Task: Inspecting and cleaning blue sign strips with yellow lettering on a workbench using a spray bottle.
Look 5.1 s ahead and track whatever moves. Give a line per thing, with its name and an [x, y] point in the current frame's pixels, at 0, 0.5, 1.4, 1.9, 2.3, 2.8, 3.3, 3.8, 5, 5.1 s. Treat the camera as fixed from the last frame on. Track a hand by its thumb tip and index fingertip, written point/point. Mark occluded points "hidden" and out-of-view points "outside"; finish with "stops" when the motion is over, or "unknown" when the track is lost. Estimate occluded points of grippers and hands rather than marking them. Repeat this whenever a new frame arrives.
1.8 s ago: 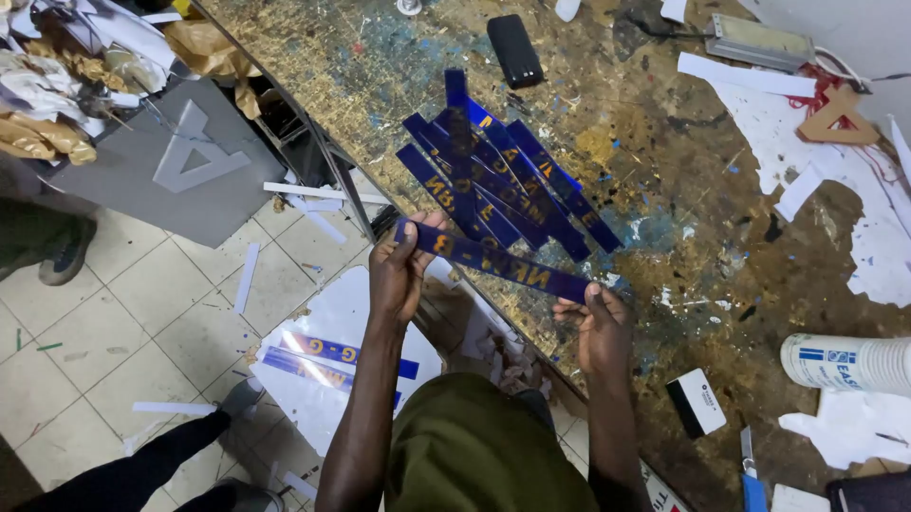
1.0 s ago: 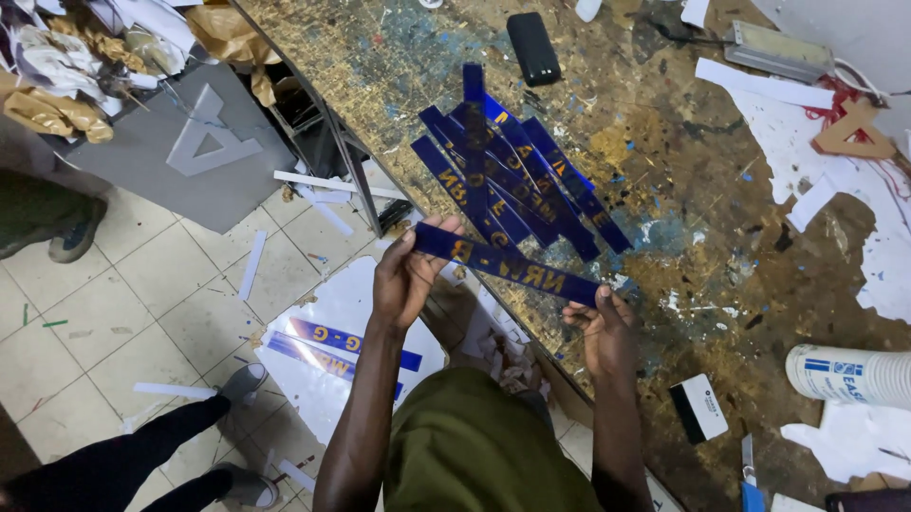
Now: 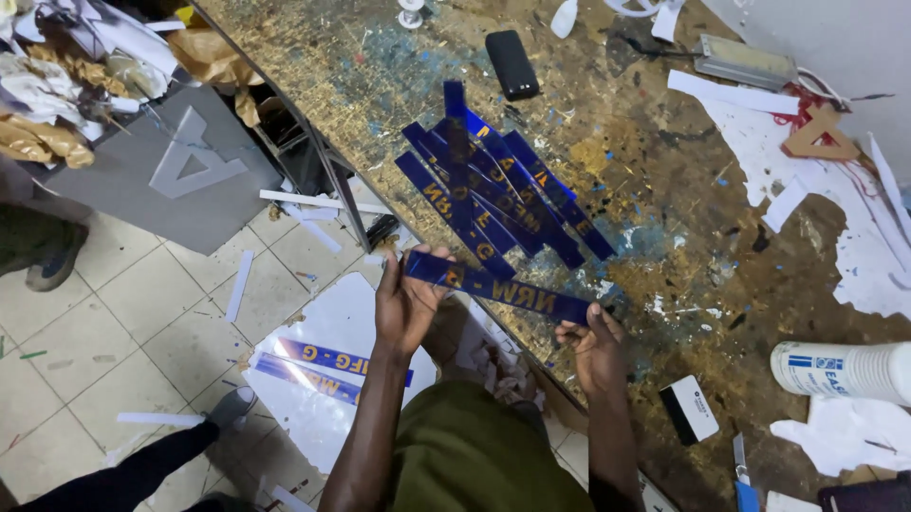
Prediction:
blue sign strip lettered NRW - B: [500, 289] [501, 301] [652, 383] [763, 441] [758, 427] [697, 399] [628, 375] [626, 362] [629, 326] [622, 321]
left hand: [391, 252]/[427, 245] [408, 265]/[429, 263] [586, 321]/[593, 329] [701, 361]/[709, 375] [671, 351]/[692, 358] [583, 329]/[597, 298] [505, 332]/[521, 292] [502, 325]/[514, 294] [540, 302]/[541, 292] [533, 301]/[534, 291]
right hand: [593, 305]/[576, 313] [599, 320]/[580, 317] [753, 432]/[726, 420] outside/[823, 498] [836, 502]/[833, 491] [788, 462]/[790, 464] [728, 421]/[731, 413] [720, 394]/[725, 374] [723, 358]/[708, 344] [713, 352]/[700, 340]

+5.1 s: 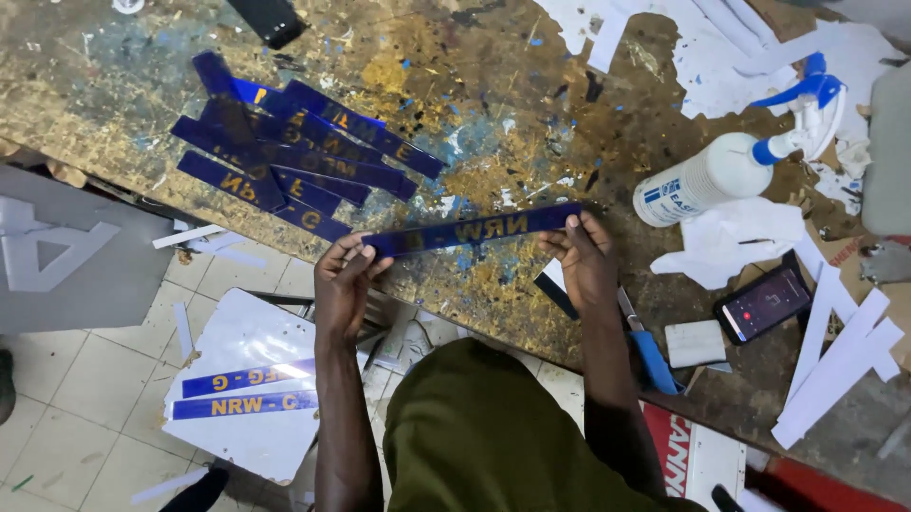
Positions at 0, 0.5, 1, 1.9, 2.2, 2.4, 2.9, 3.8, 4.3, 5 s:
blue sign strip lettered NRW - B: [471, 230] [448, 226] [413, 236] [393, 249] [391, 239] [396, 237] [421, 268] [453, 231] [459, 240] [471, 250]
left hand: [368, 249]/[370, 238] [330, 250]/[333, 235] [287, 273]/[292, 272] [395, 255]/[398, 266] [389, 244]/[393, 248] [400, 244]/[401, 256] [396, 242]/[412, 244] [359, 272]/[373, 249] [376, 276]/[367, 254] [397, 261]/[389, 244]
right hand: [573, 221]/[562, 215] [507, 217]/[500, 197] [483, 219]/[474, 191] [363, 211]/[348, 188] [428, 191]/[415, 171] [432, 205]/[418, 179] [438, 195]/[422, 169] [534, 178]/[535, 176] [540, 204]/[540, 200] [566, 235]/[575, 226]

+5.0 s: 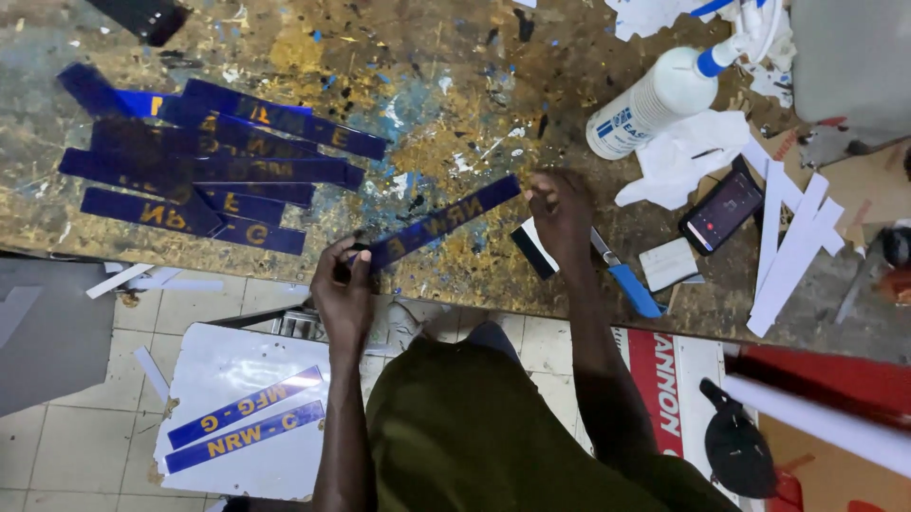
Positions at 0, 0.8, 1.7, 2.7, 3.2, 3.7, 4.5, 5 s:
blue sign strip lettered NRW - B: [436, 225] [455, 229] stops
white spray bottle with blue trigger: [655, 101] [655, 101] [655, 92] [641, 362] [615, 354] [618, 349] [570, 364] [547, 368]
left hand: [363, 255]/[350, 239] [386, 234]/[370, 244] [711, 122]/[657, 58] [643, 407]/[644, 324] [667, 403]/[623, 324] [679, 391]/[624, 322] [599, 410]/[573, 331] [569, 411]/[548, 334]
right hand: [528, 189]/[535, 178] [548, 232]/[567, 207] [687, 209]/[701, 174] [690, 338]/[690, 284] [636, 303]/[609, 294] [629, 287]/[606, 271] [598, 294]/[574, 288] [578, 300]/[557, 289]

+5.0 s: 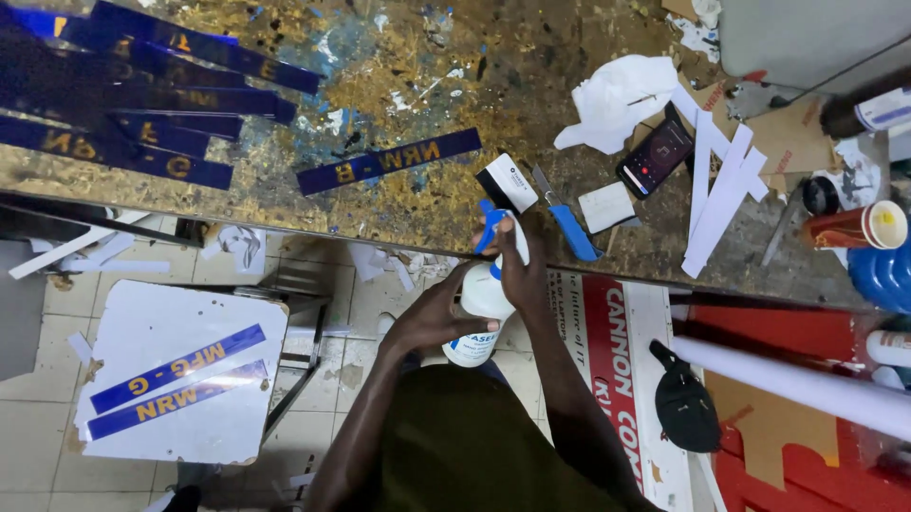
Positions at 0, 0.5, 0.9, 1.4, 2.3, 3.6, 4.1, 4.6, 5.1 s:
white spray bottle with blue trigger: [485, 299] [487, 306] [487, 306] [464, 304] [431, 309] [502, 299] [525, 283] [571, 134] [557, 69]
left hand: [499, 326]/[483, 260] [499, 328]/[482, 267] [500, 335]/[486, 272] [476, 333]/[460, 265] [443, 340]/[418, 276] [519, 329]/[520, 253] [552, 316]/[535, 243] [609, 163]/[580, 72] [566, 104]/[525, 40]
right hand: [507, 217]/[491, 215] [500, 218]/[478, 227] [494, 234]/[475, 241] [459, 229]/[442, 237] [393, 254]/[413, 241] [521, 220]/[499, 234] [547, 209]/[522, 203] [612, 162]/[614, 115] [607, 155]/[595, 139]

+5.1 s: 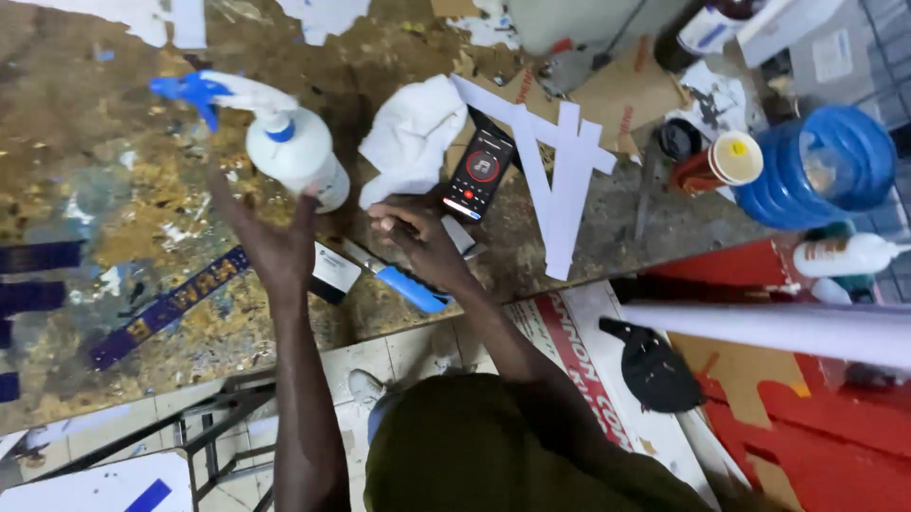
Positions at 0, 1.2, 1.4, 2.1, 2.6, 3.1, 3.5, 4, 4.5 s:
white vinyl strip: [564, 188] [571, 173] [567, 177] [579, 174] [564, 204] [541, 175] [522, 243] [407, 358] outside
white vinyl strip: [578, 196] [584, 183] [579, 184] [564, 200] [565, 205] [578, 172] [566, 199] stops
left hand: [313, 189]/[212, 159] [558, 225]/[551, 202] [561, 223]/[555, 203] [562, 197]/[557, 190] [556, 205]/[552, 186] [541, 184]/[532, 175] [514, 273]/[504, 255] [361, 395]/[354, 362] outside
right hand: [381, 221]/[368, 205] [558, 230]/[577, 201] [550, 226]/[568, 203] [590, 226]/[595, 207] [564, 209]/[565, 194] [594, 208]/[591, 195] [555, 217]/[543, 215] [370, 355]/[361, 358] outside

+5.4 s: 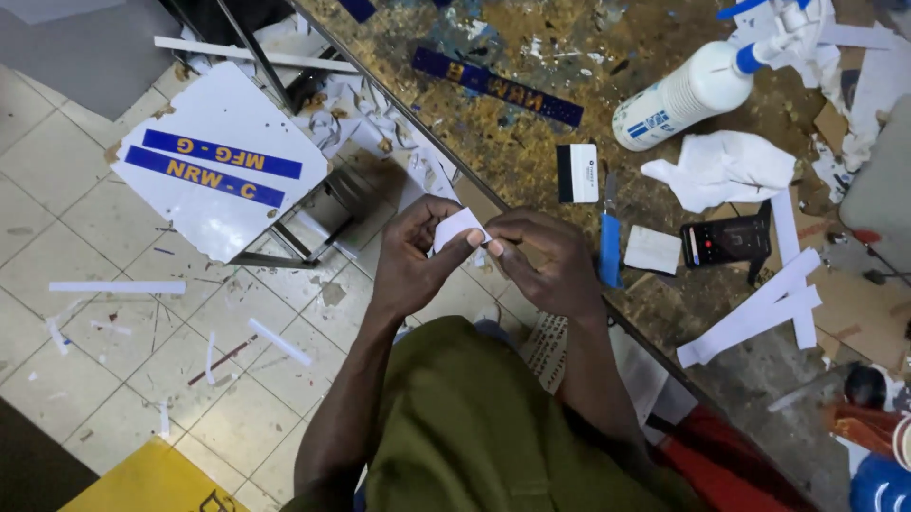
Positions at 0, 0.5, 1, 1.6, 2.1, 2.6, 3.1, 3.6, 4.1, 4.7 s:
white vinyl strip: [458, 232] [567, 221] [561, 237] [507, 236] [516, 235] [529, 236] stops
left hand: [477, 235]/[465, 221] [589, 225]/[572, 210] [584, 238]/[570, 226] [528, 236]/[515, 225] [535, 236]/[521, 226] [551, 241]/[536, 228] [547, 239]/[532, 226] [549, 239]/[531, 227] [547, 239]/[531, 228] [550, 247]/[529, 208]
right hand: [498, 236]/[478, 230] [613, 226]/[592, 222] [601, 244]/[585, 242] [550, 240]/[527, 237] [559, 242]/[536, 236] [570, 245]/[548, 237] [566, 245]/[543, 240] [565, 244]/[542, 237] [568, 244]/[547, 238] [558, 239]/[542, 244]

